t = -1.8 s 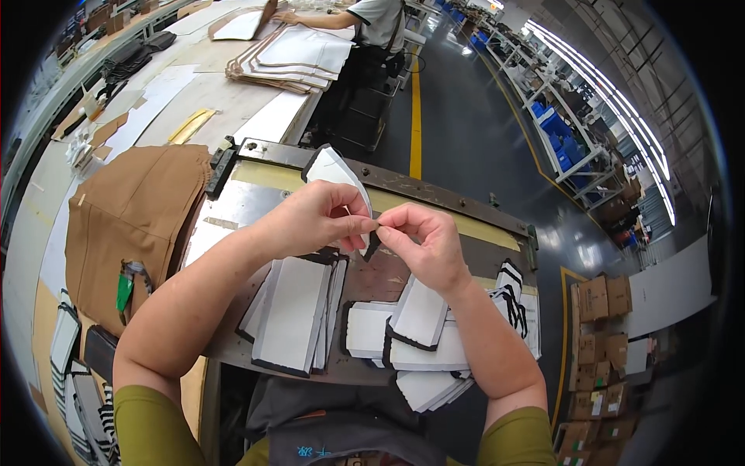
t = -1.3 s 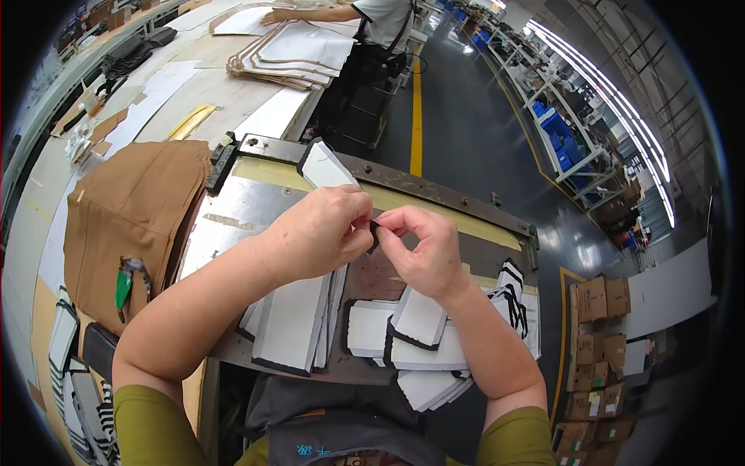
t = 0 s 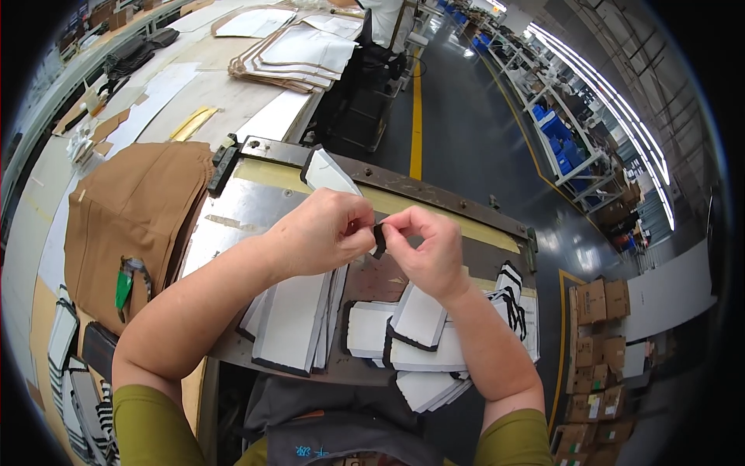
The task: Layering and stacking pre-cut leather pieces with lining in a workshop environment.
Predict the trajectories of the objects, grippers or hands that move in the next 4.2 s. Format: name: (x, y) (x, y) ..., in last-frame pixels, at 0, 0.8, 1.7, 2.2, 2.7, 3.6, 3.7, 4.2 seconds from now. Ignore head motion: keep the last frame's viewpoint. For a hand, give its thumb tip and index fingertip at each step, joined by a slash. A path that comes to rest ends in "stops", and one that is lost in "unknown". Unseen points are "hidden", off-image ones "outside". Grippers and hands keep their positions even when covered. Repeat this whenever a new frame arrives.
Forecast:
white-lined black leather piece: (338, 184) (349, 189) (347, 256) (348, 262) (351, 261) (355, 259) (356, 257) (365, 230)
left hand: (362, 231)/(358, 234) (377, 215)/(371, 231) (362, 239)/(361, 233) (362, 249)/(361, 244) (364, 247)/(360, 240) (374, 239)/(365, 237) (373, 236)/(365, 238) (353, 215)/(354, 185)
right hand: (388, 230)/(387, 229) (388, 229)/(387, 216) (383, 245)/(387, 236) (383, 256)/(394, 247) (384, 249)/(389, 234) (397, 219)/(392, 198) (394, 223)/(391, 200) (413, 227)/(406, 179)

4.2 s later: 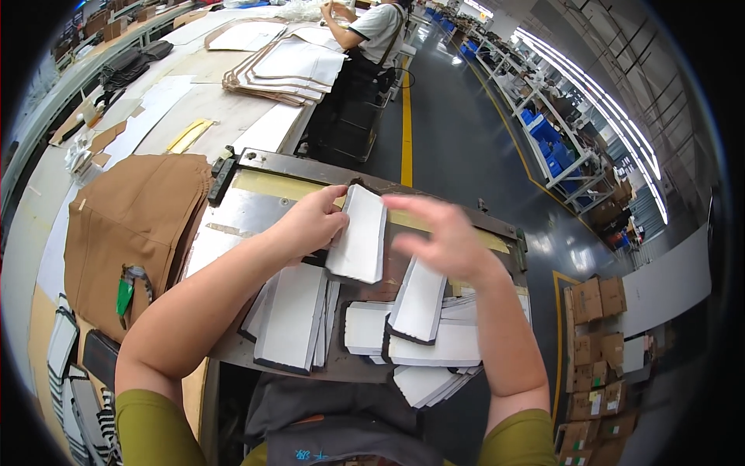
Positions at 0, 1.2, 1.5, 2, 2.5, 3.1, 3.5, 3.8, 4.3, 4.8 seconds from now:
white-lined black leather piece: (359, 235) (361, 244) (360, 244) (368, 260) (373, 215) (366, 242) (368, 239) (368, 245) (367, 251) (369, 241)
left hand: (347, 221)/(347, 193) (366, 249)/(360, 205) (360, 253)/(354, 214) (365, 274)/(372, 230) (361, 235)/(367, 220) (355, 241)/(357, 210) (356, 233)/(357, 203) (354, 236)/(355, 210) (353, 245)/(360, 218) (351, 229)/(362, 216)
right hand: (404, 230)/(397, 184) (368, 245)/(370, 207) (370, 249)/(366, 217) (384, 229)/(394, 216) (380, 261)/(381, 269) (368, 243)/(371, 212) (375, 238)/(375, 212) (371, 243)/(372, 218) (373, 248)/(383, 217) (373, 293)/(364, 253)

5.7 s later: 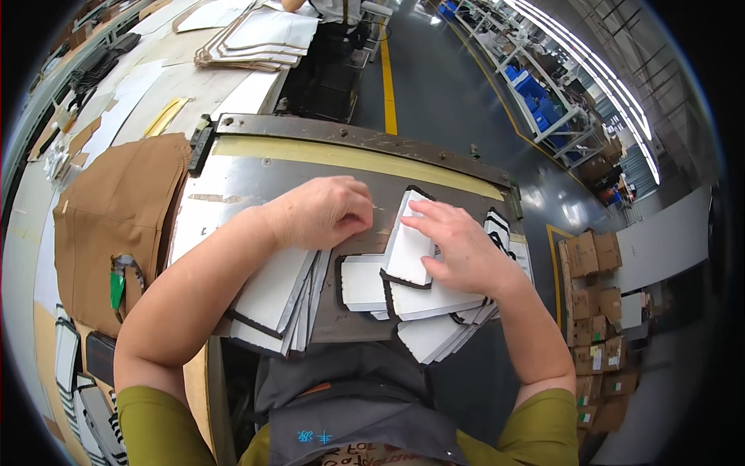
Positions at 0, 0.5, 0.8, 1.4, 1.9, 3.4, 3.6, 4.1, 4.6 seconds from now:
white-lined black leather piece: (410, 240) (365, 200) (345, 192) (346, 195) (347, 200) (352, 205) (350, 205) (348, 210) (369, 143)
left hand: (358, 228)/(362, 225) (344, 216)/(363, 203) (332, 200)/(336, 176) (344, 202)/(341, 164) (347, 204)/(343, 165) (350, 203)/(345, 175) (348, 199)/(342, 171) (347, 208)/(349, 183) (347, 177)/(359, 155)
right hand: (425, 253)/(406, 220) (353, 261)/(361, 182) (336, 233)/(337, 174) (344, 218)/(353, 163) (351, 217)/(354, 166) (343, 216)/(352, 169) (346, 210)/(358, 169) (361, 198)/(368, 165) (380, 171)/(380, 168)

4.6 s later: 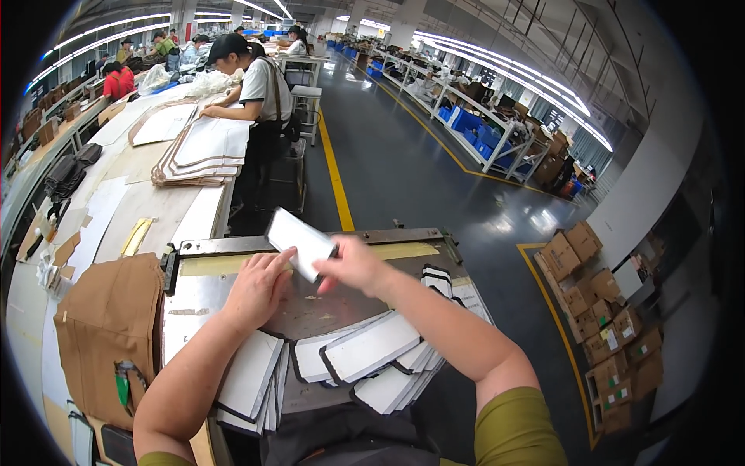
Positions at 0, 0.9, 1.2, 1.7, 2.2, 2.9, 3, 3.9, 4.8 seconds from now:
white-lined black leather piece: (300, 243) (300, 289) (300, 289) (299, 295) (301, 297) (299, 283) (292, 282) (379, 292) (350, 303)
long white-lined leather piece with black ends: hidden (310, 357) (310, 357) (310, 357) (310, 357) (310, 357) (310, 357) (336, 348) (352, 352)
left hand: (289, 277)/(293, 256) (295, 298)/(287, 267) (293, 291)/(285, 262) (290, 295)/(285, 268) (293, 295)/(287, 270) (282, 281)/(293, 266) (281, 268)/(287, 261) (316, 352)/(336, 332) (325, 357)/(355, 348)
right hand: (314, 265)/(315, 262) (309, 294)/(304, 268) (306, 289)/(301, 264) (307, 293)/(301, 274) (314, 291)/(309, 255) (314, 317)/(286, 288) (305, 301)/(286, 285) (383, 297)/(369, 300) (351, 314)/(340, 313)

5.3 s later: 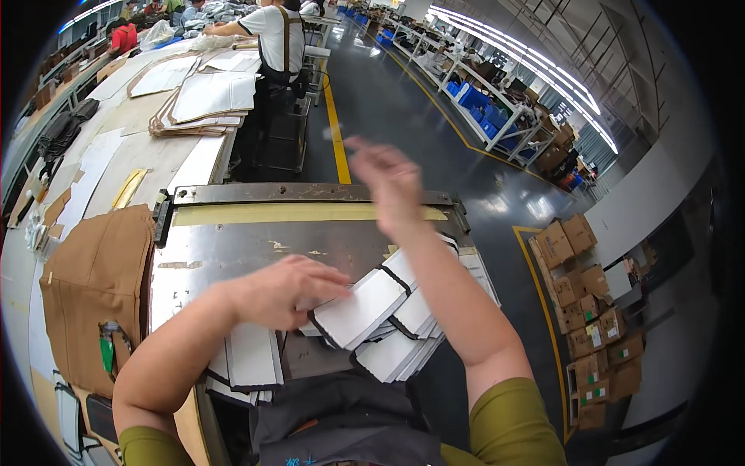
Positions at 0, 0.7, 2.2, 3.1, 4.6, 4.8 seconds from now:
long white-lined leather piece with grey edges: (253, 349) (304, 237) (288, 210) (296, 236) (289, 242) (294, 245)
left hand: (305, 313)/(347, 303) (279, 243)/(299, 228) (287, 226)/(287, 228) (273, 241)/(293, 226) (263, 240)/(279, 226) (265, 234)/(284, 226)
right hand: (361, 158)/(357, 150) (317, 248)/(304, 221) (311, 230)/(320, 215) (312, 248)/(299, 215) (304, 248)/(298, 212) (320, 249)/(310, 204)

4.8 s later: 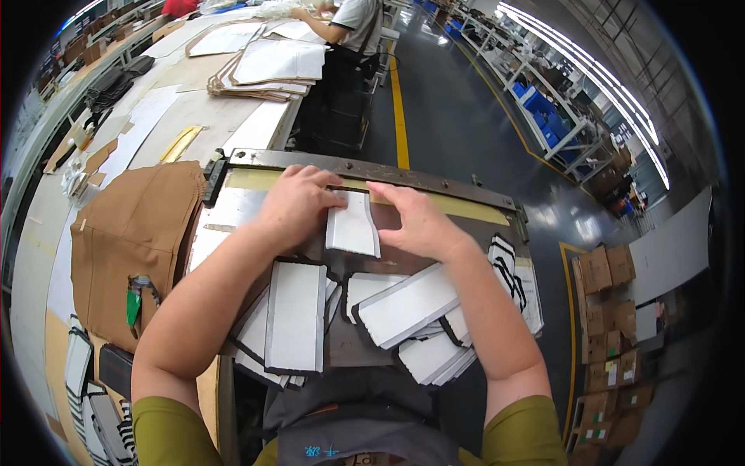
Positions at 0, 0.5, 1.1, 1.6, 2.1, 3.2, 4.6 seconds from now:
long white-lined leather piece with grey edges: (352, 224) (405, 299) (440, 283) stops
long white-lined leather piece with grey edges: (296, 316) (314, 314) (360, 187) (365, 209) (366, 216) (360, 224) (366, 211)
left hand: (322, 208)/(342, 202) (282, 300)/(311, 316) (334, 199)/(353, 155) (328, 225)/(355, 206) (334, 215)/(352, 196) (331, 213)/(348, 202) (333, 213)/(359, 201)
right hand: (377, 232)/(373, 184) (415, 322)/(398, 284) (370, 202)/(355, 188) (380, 236)/(362, 204) (373, 228)/(360, 201) (376, 223)/(372, 196) (378, 229)/(366, 193)

